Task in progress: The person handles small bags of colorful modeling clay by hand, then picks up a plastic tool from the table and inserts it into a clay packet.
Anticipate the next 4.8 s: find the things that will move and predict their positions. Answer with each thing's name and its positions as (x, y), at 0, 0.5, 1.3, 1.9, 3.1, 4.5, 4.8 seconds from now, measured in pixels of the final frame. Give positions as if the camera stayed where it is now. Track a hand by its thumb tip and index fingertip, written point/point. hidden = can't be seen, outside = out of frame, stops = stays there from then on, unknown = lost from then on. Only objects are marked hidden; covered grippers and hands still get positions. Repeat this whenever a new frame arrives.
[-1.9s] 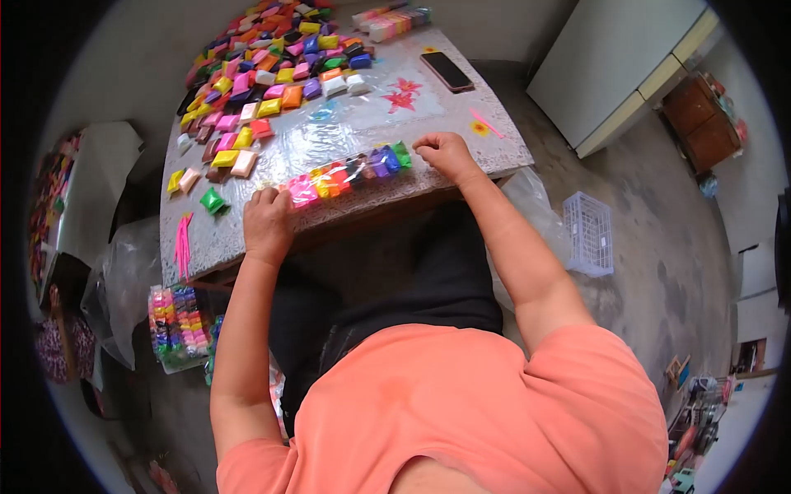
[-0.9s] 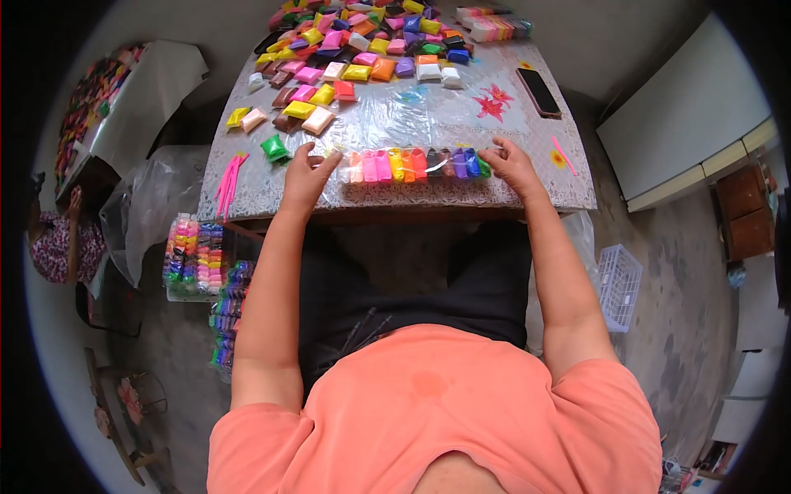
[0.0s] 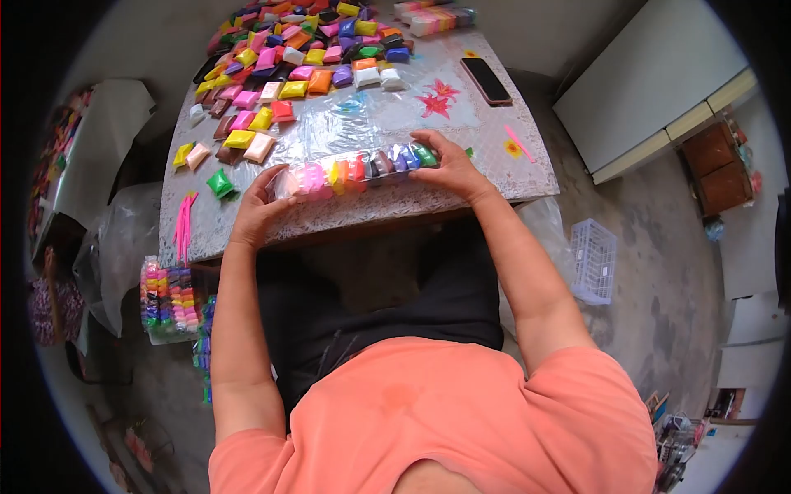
long clear bag of multicolored clay packets: (356, 172) (357, 170) (339, 177) (338, 174) (338, 174) (373, 174) (375, 177)
left hand: (295, 200)/(285, 165) (297, 203)/(288, 168) (299, 208)/(291, 175) (271, 176)/(272, 175) (269, 183)/(269, 180) (364, 192)/(347, 163) (384, 192)/(373, 143)
right hand: (414, 176)/(412, 138) (419, 176)/(438, 138) (431, 183)/(434, 152) (423, 153)/(416, 138) (423, 155)/(416, 142) (435, 166)/(440, 149) (458, 154)/(455, 138)

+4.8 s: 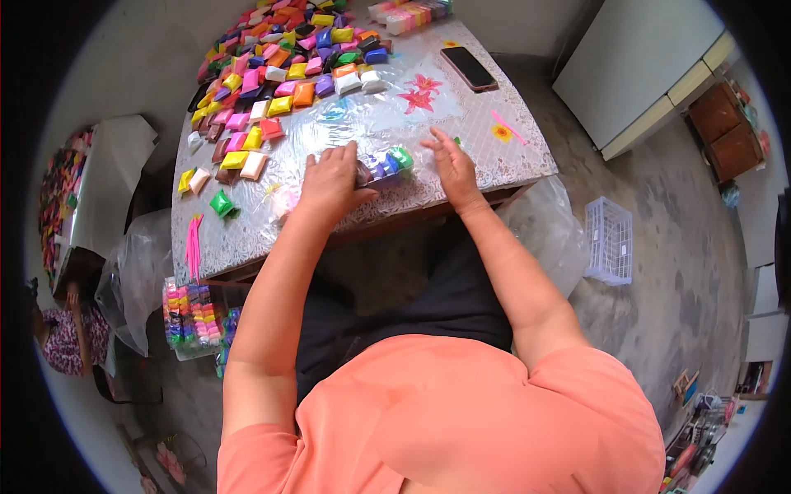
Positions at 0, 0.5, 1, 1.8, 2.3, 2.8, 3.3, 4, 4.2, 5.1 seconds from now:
long clear bag of multicolored clay packets: (346, 182) (346, 185) (311, 211) (222, 413) (244, 399) (251, 413) (221, 396) hidden hidden hidden
green clay packet: (222, 204) (222, 204) (222, 204) (222, 204) (222, 204) (222, 204) (222, 204) (222, 204) (222, 204) (257, 207)
left hand: (368, 193)/(352, 147) (378, 192)/(367, 154) (347, 205)/(343, 178) (207, 402)/(211, 397) (233, 391)/(237, 390) (255, 393)/(246, 396) (240, 332)/(245, 342) (321, 186)/(311, 167) (317, 175)/(308, 158) (266, 209)/(249, 197)
right hand: (436, 146)/(434, 130) (420, 170)/(421, 163) (434, 155)/(429, 146) (432, 153)/(426, 148) (435, 153)/(430, 147) (431, 155)/(426, 150) (433, 161)/(429, 157) (419, 166)/(418, 149) stops

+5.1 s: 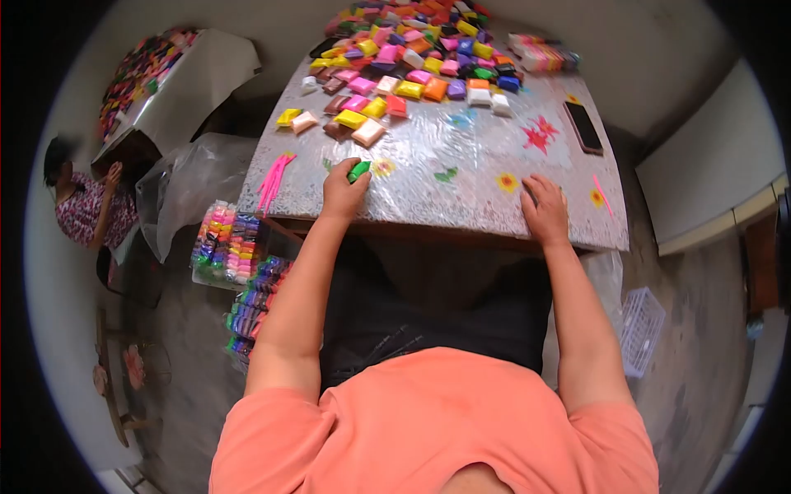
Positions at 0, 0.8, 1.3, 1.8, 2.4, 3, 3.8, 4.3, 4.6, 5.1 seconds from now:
green clay packet: (358, 172) (448, 292) (469, 291) (460, 273) (459, 289) (464, 308) (500, 306) (530, 169) (542, 156) (546, 163)
left hand: (370, 177)/(356, 158) (443, 280)/(450, 270) (442, 283)/(454, 279) (433, 283)/(443, 264) (441, 294)/(448, 276) (449, 298)/(457, 284) (489, 296)/(488, 291) (530, 160)/(525, 164) (547, 147)/(542, 149) (547, 149)/(543, 153)
right hand: (526, 195)/(528, 180) (472, 297)/(464, 281) (494, 282)/(490, 280) (497, 307)/(499, 271) (481, 326)/(484, 313) (484, 312)/(476, 304) (526, 299)/(518, 297) (560, 175)/(559, 162) (564, 178)/(564, 159) (557, 178)/(560, 157)

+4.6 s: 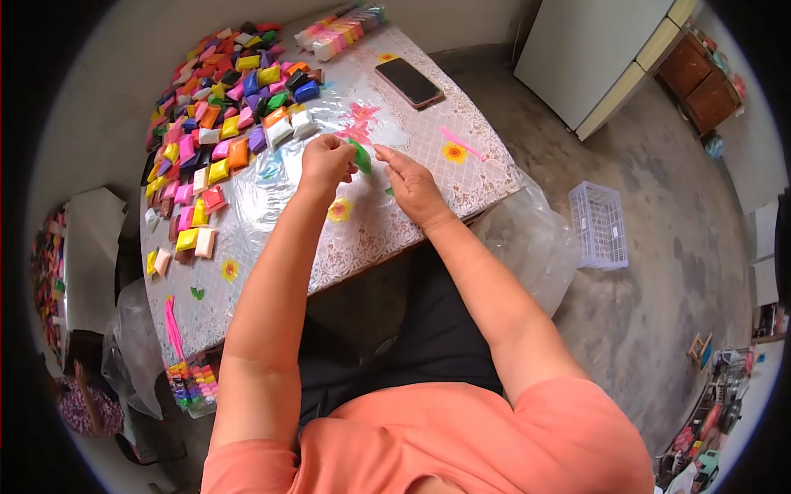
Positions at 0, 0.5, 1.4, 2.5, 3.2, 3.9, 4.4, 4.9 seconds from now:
blue clay packet: (307, 91) (307, 91) (307, 91) (307, 91) (307, 91) (296, 97) (242, 177) (243, 186)
white clay packet: (278, 132) (278, 132) (278, 132) (278, 132) (278, 132) (278, 132) (217, 231) (220, 235)
left hand: (355, 147)/(351, 152) (358, 148)/(357, 155) (319, 194)/(320, 192) (297, 249)/(292, 239) (271, 210)/(261, 191) (314, 107)/(306, 100) (245, 191)/(242, 171) (198, 268)/(177, 261)
right hand: (391, 170)/(379, 149) (383, 174)/(374, 150) (384, 174)/(374, 147) (318, 238)/(307, 238) (306, 240)/(295, 227) (306, 242)/(299, 225) (303, 244)/(294, 229) (226, 143)/(229, 124)

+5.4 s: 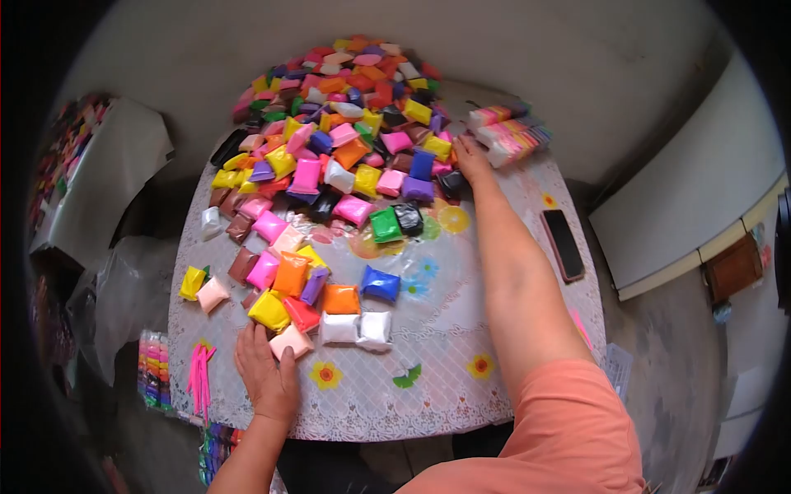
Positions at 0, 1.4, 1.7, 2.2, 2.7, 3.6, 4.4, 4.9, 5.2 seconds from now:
blue clay packet: (423, 164) (423, 164) (423, 164) (423, 164) (423, 164) (423, 164) (423, 164) (413, 274) (421, 279)
white clay packet: (374, 329) (374, 329) (374, 329) hidden hidden (399, 392) (354, 406) stops
right hand: (454, 140)/(459, 135) (198, 210)/(202, 196) (214, 235)/(215, 224) (194, 313)/(187, 298) (217, 368)/(204, 353) (414, 445)/(408, 436) (429, 354)/(431, 324) (416, 305)/(427, 283) (441, 303)/(444, 298)

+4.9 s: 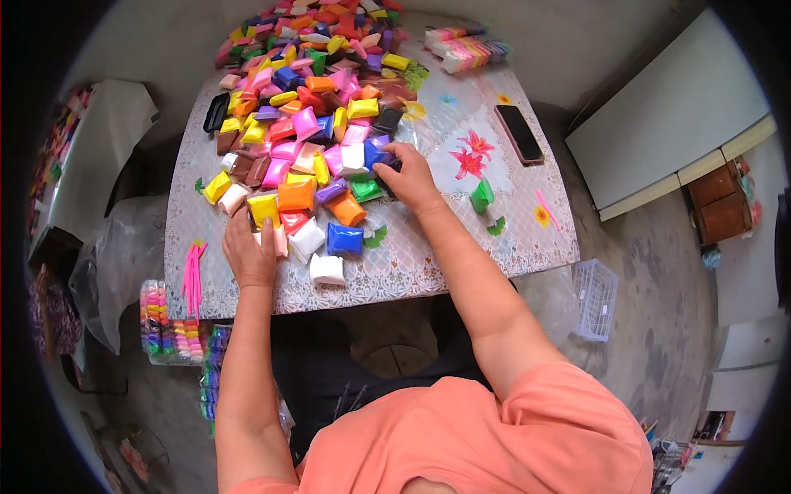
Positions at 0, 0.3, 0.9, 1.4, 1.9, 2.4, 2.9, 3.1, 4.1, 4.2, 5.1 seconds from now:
blue clay packet: (376, 153) (382, 155) (468, 334) (460, 427) (464, 446) (440, 427) (447, 435) (451, 436) (453, 430) (455, 429) (459, 411)
left hand: (268, 222)/(245, 206) (267, 222)/(243, 207) (384, 333)/(381, 295) (459, 440)/(462, 412) (455, 455)/(463, 424) (423, 444)/(436, 411) (430, 433)/(442, 408) (435, 432)/(447, 407) (437, 429)/(442, 414) (441, 432)/(446, 416) (444, 419)/(447, 404)
right hand: (376, 169)/(385, 152) (395, 161)/(398, 158) (491, 360)/(497, 356) (476, 440)/(472, 422) (473, 460)/(479, 459) (467, 453)/(465, 432) (455, 443)/(448, 437) (461, 440)/(456, 435) (471, 435)/(460, 432) (473, 433)/(460, 430) (477, 427)/(482, 427)

